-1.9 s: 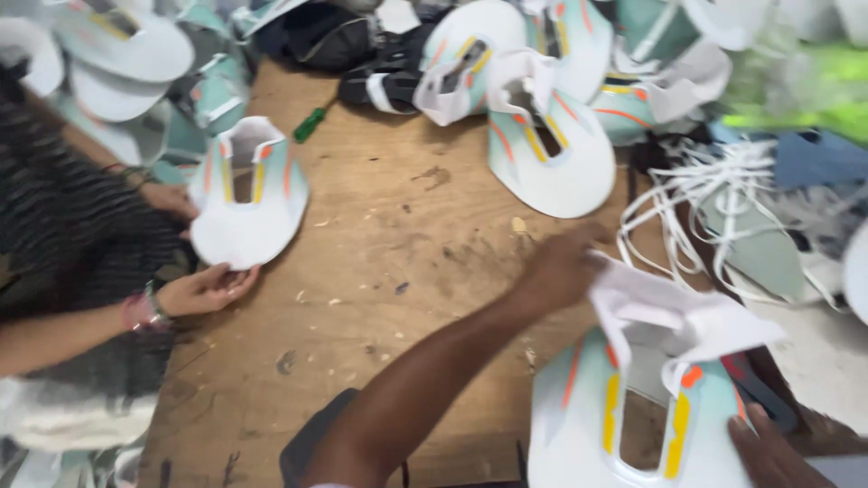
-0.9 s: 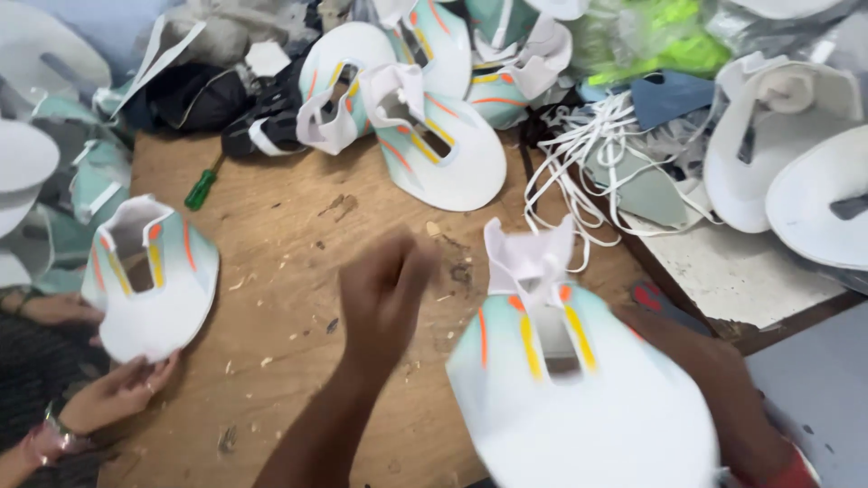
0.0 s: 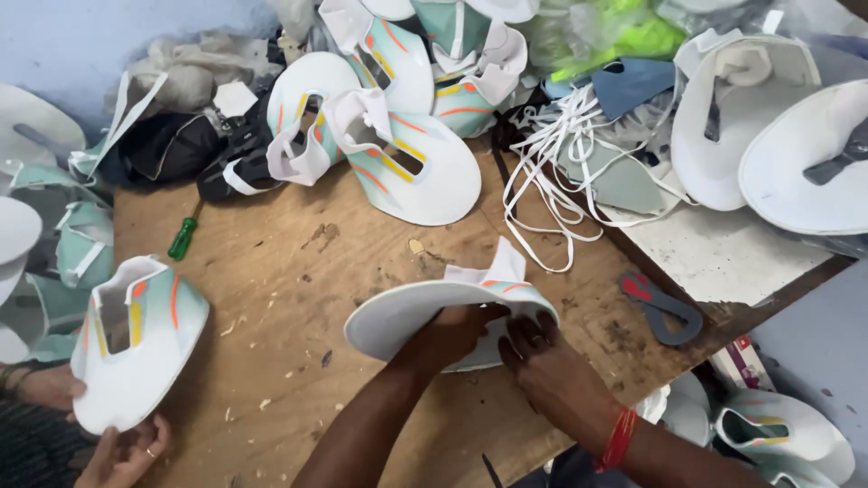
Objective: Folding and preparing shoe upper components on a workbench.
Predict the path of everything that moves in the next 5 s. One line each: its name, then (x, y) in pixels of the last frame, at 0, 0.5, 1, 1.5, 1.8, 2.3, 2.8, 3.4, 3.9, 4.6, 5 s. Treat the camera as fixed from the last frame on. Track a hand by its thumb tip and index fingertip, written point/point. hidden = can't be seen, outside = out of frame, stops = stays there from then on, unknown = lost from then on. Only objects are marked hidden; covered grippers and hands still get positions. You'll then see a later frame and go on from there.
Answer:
white and mint shoe upper with orange stripes: (454, 309) (468, 305) (523, 377) (548, 286) (564, 302) (570, 326) (531, 332) (568, 271) (562, 283) (589, 333) (602, 322)
left hand: (495, 310)/(504, 306) (498, 319)/(500, 306) (497, 337)/(500, 318) (516, 328)/(517, 314) (533, 317)/(536, 300) (533, 340)/(536, 323) (561, 364)/(554, 333) (551, 361)/(545, 326) (553, 367)/(547, 327) (556, 356)/(561, 341) (570, 367)/(564, 341)
right hand: (524, 374)/(508, 341) (527, 381)/(510, 342) (538, 414)/(538, 408) (550, 315)/(546, 305) (559, 333)/(548, 301) (556, 347)/(560, 332) (544, 331)/(549, 316) (525, 304)/(532, 289) (545, 320)/(549, 309) (558, 330)/(552, 300) (550, 333)/(553, 302)

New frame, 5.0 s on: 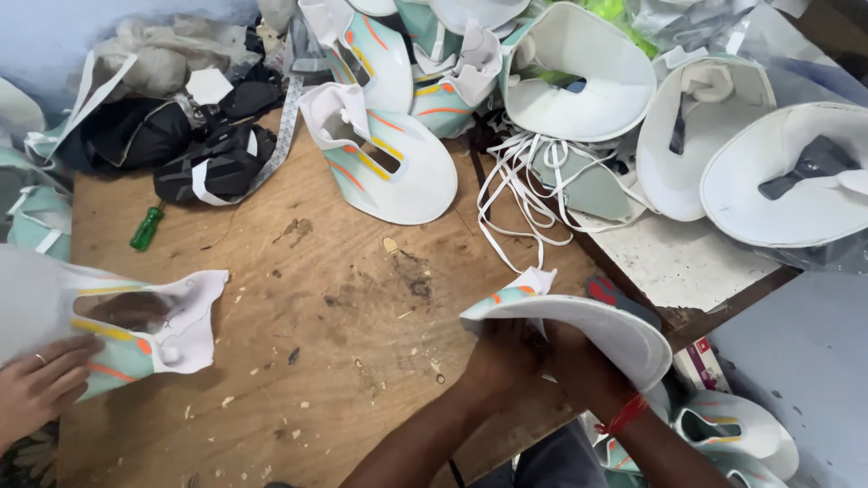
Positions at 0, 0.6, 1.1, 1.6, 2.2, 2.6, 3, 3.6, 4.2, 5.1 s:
white and mint shoe upper with orange stripes: (570, 323) (570, 317) (507, 330) (511, 325) (508, 335) (532, 361) (539, 333) (493, 314) (469, 326) (456, 317)
left hand: (540, 367)/(534, 341) (526, 293)/(529, 294) (492, 341)/(499, 329) (503, 318)/(505, 314) (496, 306)/(514, 320) (521, 307)/(550, 321) (557, 349)/(560, 328) (525, 368)/(531, 328) (485, 350)/(488, 313) (482, 358)/(484, 325)
right hand: (521, 334)/(524, 304) (532, 360)/(529, 325) (524, 347)/(519, 312) (528, 348)/(514, 323) (521, 357)/(507, 324) (551, 339)/(535, 310) (547, 336)/(538, 316) (502, 361)/(507, 323) (511, 354)/(508, 324) (483, 391)/(496, 332)

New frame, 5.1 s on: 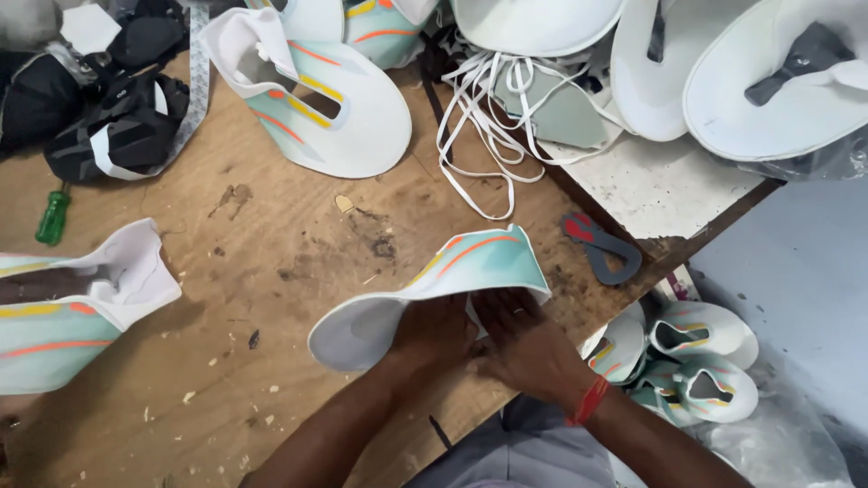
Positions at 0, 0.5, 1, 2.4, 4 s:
white and mint shoe upper with orange stripes: (434, 287) (446, 306) (462, 312) (539, 285) (528, 302)
left hand: (467, 326)/(466, 290) (509, 368)/(501, 316) (519, 359)/(518, 316) (472, 296)/(492, 269) (520, 384)/(512, 311)
right hand: (472, 363)/(480, 298) (476, 344)/(469, 318) (531, 283)/(524, 253) (496, 287)/(489, 258) (521, 369)/(498, 358)

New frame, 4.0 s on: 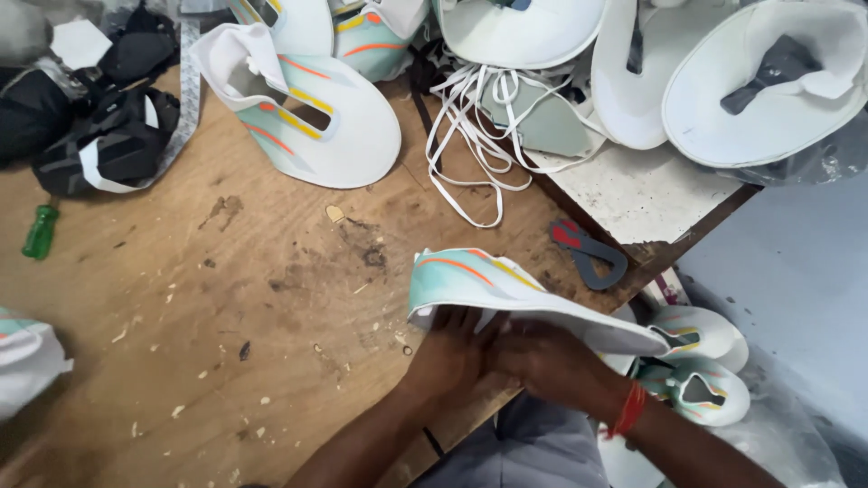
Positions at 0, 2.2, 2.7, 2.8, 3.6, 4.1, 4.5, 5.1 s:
white and mint shoe upper with orange stripes: (648, 57) (648, 57) outside outside (469, 326) (526, 369) (556, 353) (560, 356)
right hand: (510, 365)/(487, 355) (583, 129)/(643, 78) (653, 86)/(669, 46) (648, 65)/(663, 41) (550, 392)/(569, 330) (590, 369)/(562, 333) (619, 385)/(588, 335) (630, 408)/(606, 346)

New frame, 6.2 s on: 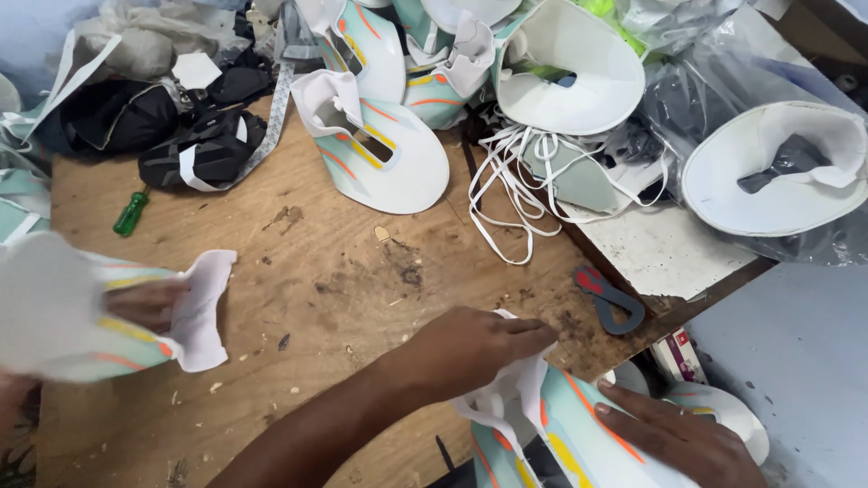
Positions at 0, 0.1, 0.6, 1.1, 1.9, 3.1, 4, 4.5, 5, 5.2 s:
white and mint shoe upper with orange stripes: (556, 434) (554, 432) (562, 376) (441, 304) (470, 303) (509, 303) (481, 331) (525, 269) (514, 299) (540, 312)
left hand: (510, 360)/(554, 332) (505, 351)/(549, 338) (471, 250)/(494, 214) (485, 333)/(491, 311) (482, 326)/(489, 306) (475, 337)/(476, 306) (511, 364)/(498, 322) (506, 344)/(503, 310) (506, 352)/(502, 330) (510, 354)/(506, 324)
right hand: (630, 466)/(606, 410) (628, 462)/(603, 408) (614, 364)/(598, 341) (504, 312)/(504, 307) (540, 330)/(541, 325) (514, 323)/(506, 299) (487, 336)/(494, 331) (487, 299)/(500, 290) (503, 321)/(506, 321) (502, 327)/(497, 312)

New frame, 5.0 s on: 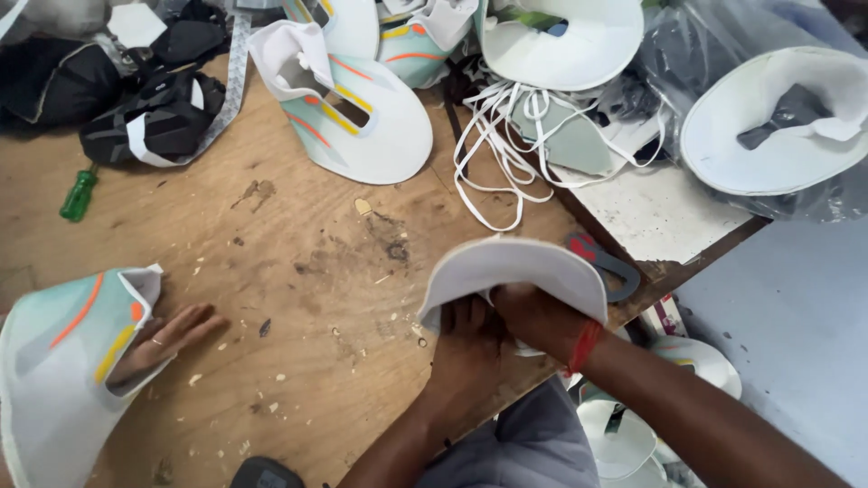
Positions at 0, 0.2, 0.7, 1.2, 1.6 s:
white and mint shoe upper with orange stripes: (513, 282) (540, 294) (529, 301) (532, 294) (535, 255)
left hand: (509, 339)/(503, 316) (512, 341)/(507, 309) (532, 325)/(530, 301) (524, 328)/(521, 308) (509, 288)/(516, 276)
right hand: (502, 305)/(504, 304) (500, 311)/(494, 295) (519, 331)/(514, 311) (525, 324)/(520, 311) (517, 329)/(508, 295)

